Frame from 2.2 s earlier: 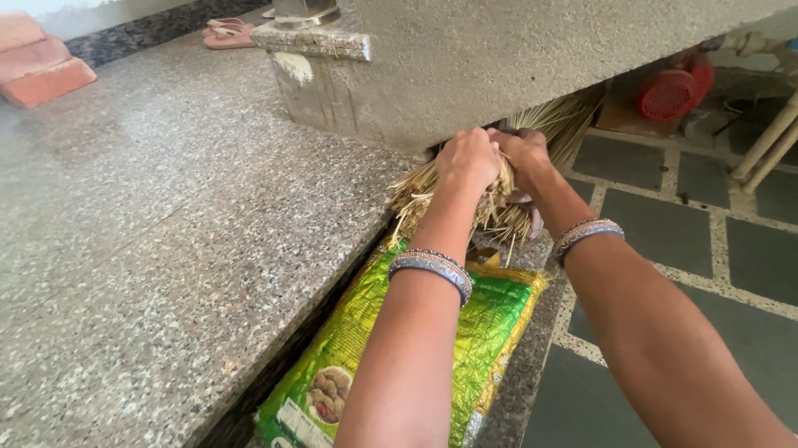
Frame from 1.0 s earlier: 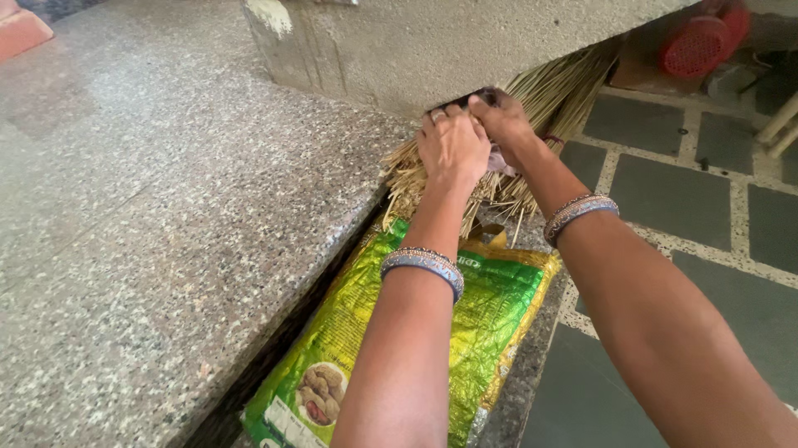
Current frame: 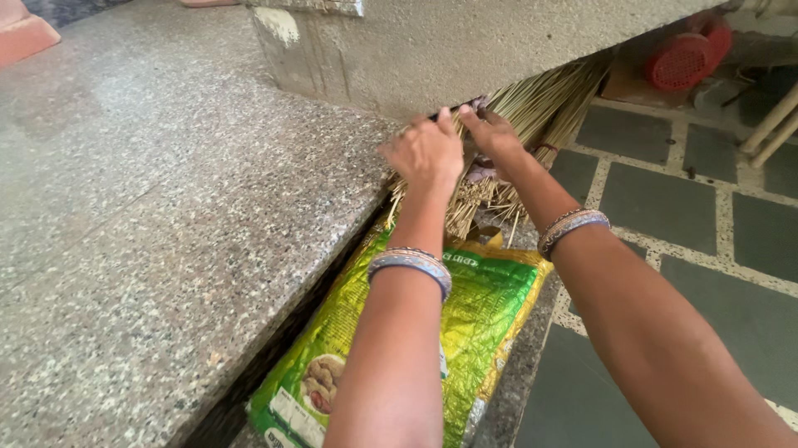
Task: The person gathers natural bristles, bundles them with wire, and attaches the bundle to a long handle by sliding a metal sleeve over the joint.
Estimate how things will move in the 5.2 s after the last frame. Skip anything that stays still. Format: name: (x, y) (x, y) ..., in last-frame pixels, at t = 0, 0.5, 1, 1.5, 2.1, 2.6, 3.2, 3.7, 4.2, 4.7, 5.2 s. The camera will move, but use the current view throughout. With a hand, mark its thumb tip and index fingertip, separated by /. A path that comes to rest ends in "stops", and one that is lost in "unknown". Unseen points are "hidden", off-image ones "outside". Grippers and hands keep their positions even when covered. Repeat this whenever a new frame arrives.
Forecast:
straw bundle tied with a narrow purple cloth: (461, 124) (458, 124) (463, 128) (464, 122) (463, 122) (466, 124) (465, 122) (464, 120) (480, 115) (473, 115) (452, 121)
left hand: (443, 110)/(436, 149) (399, 130)/(415, 148) (418, 133)/(398, 142) (422, 132)/(391, 141) (414, 146)/(376, 182) (425, 133)/(380, 165) (431, 150)/(415, 198) (403, 167)/(418, 222) (398, 164)/(417, 205) (486, 145)/(435, 118) (438, 149)/(401, 117)
right hand: (463, 109)/(492, 118) (443, 161)/(464, 109) (448, 155)/(465, 115) (449, 152)/(467, 112) (458, 158)/(465, 115) (478, 155)/(492, 107) (472, 165)/(485, 127) (478, 148)/(491, 143) (490, 145)/(481, 153) (494, 135)/(510, 129) (444, 131)/(451, 113)

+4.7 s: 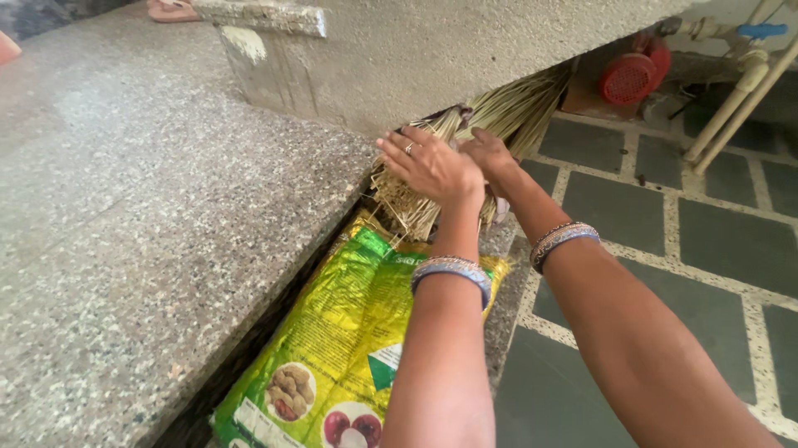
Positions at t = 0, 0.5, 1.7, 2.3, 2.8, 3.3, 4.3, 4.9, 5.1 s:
straw bundle tied with a narrow purple cloth: (444, 124) (424, 130) (449, 121) stops
left hand: (451, 152)/(401, 127) (406, 157)/(369, 126) (480, 157)/(481, 123) (745, 214)/(783, 165) outside outside unknown
right hand: (460, 143)/(476, 138) (413, 140)/(420, 122) (482, 133)/(492, 115) outside/(796, 168) outside outside unknown

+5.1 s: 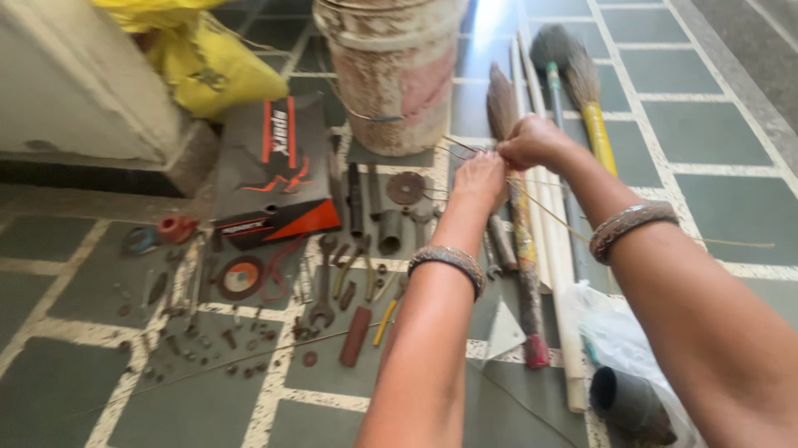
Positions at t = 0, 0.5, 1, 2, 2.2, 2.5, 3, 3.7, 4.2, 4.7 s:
worn brown broom with orange band and red end: (517, 205) (517, 205) (518, 169) (501, 123) (440, 129) (269, 201) outside outside outside outside
few thin loose straw sticks: (555, 214) (566, 179) (566, 183) (597, 226) (597, 226) (597, 226) hidden hidden hidden hidden
left hand: (495, 175)/(497, 163) (510, 227)/(509, 220) (504, 216)/(504, 206) (487, 151)/(482, 121) (438, 145)/(431, 112) (321, 171)/(309, 140) (71, 361)/(52, 334) outside outside outside
right hand: (501, 151)/(510, 158) (519, 203)/(529, 205) (513, 201)/(527, 198) (489, 108)/(511, 125) (436, 97)/(466, 117) (304, 124)/(351, 131) (54, 307)/(128, 284) outside outside outside

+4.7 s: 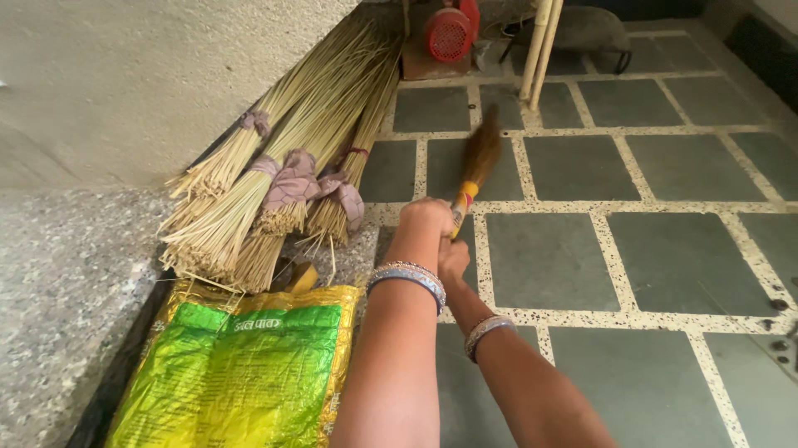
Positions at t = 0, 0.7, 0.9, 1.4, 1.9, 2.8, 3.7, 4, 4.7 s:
worn brown broom with orange band and red end: (456, 218) (423, 178) (433, 167) (491, 194) (559, 220) (583, 257) (577, 289) (519, 289) (626, 345)
left hand: (455, 228)/(447, 223) (424, 205)/(420, 201) (428, 206)/(427, 200) (449, 221)/(448, 222) (529, 252)/(529, 248) (545, 281)/(536, 256) (529, 304)/(514, 301) (545, 297)/(531, 299) (569, 317)/(547, 324)
right hand: (436, 233)/(439, 244) (422, 210)/(424, 214) (431, 186)/(425, 193) (467, 204)/(471, 214) (544, 236)/(544, 250) (574, 280)/(570, 285) (558, 318)/(558, 319) (533, 320)/(536, 320) (622, 369)/(618, 376)

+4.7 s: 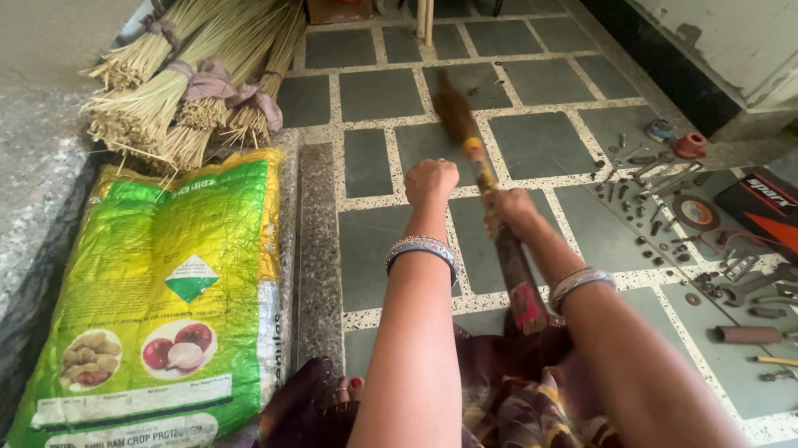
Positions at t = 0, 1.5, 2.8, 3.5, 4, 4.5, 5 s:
worn brown broom with orange band and red end: (486, 180) (421, 130) (347, 80) (454, 109) (492, 108) (540, 130) (515, 141)
left hand: (443, 159)/(432, 176) (394, 121)/(392, 138) (346, 72)/(346, 87) (451, 89)/(450, 108) (499, 88)/(492, 107) (513, 111)/(505, 129) (524, 122)/(514, 141)
right hand: (485, 198)/(484, 205) (426, 138)/(424, 149) (354, 105)/(353, 117) (456, 121)/(455, 136) (490, 126)/(492, 140) (529, 138)/(531, 152) (512, 160)/(510, 172)

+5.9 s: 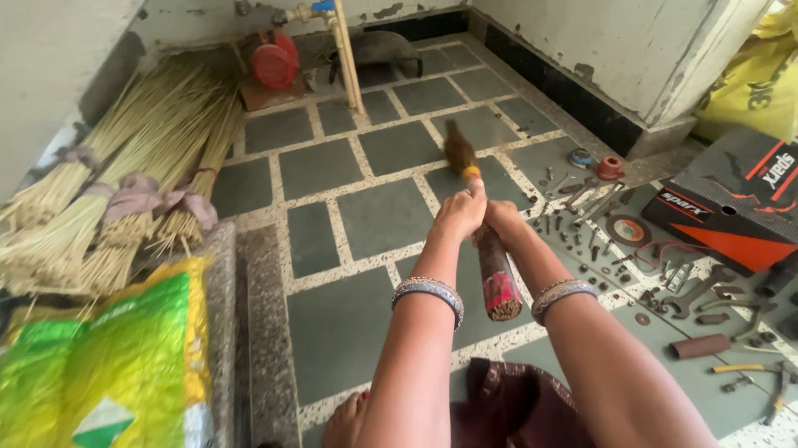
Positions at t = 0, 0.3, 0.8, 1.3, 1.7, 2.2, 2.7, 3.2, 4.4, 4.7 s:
worn brown broom with orange band and red end: (478, 193) (480, 138) (456, 133) (419, 106) (452, 97) (411, 100) (429, 100) (487, 93) (466, 53) (465, 59)
left hand: (478, 177)/(471, 192) (480, 135)/(476, 158) (450, 95)/(445, 118) (415, 81)/(415, 103) (432, 80)/(424, 98) (414, 80)/(404, 91) (439, 89)/(437, 104) (501, 84)/(493, 102) (452, 64)/(457, 82) (457, 57)/(455, 79)
right hand: (477, 207)/(474, 215) (485, 139)/(485, 154) (457, 140)/(456, 148) (427, 126)/(427, 121) (445, 111)/(452, 116) (410, 108)/(416, 119) (431, 116)/(437, 121) (502, 101)/(503, 115) (461, 65)/(464, 75) (476, 85)/(480, 94)

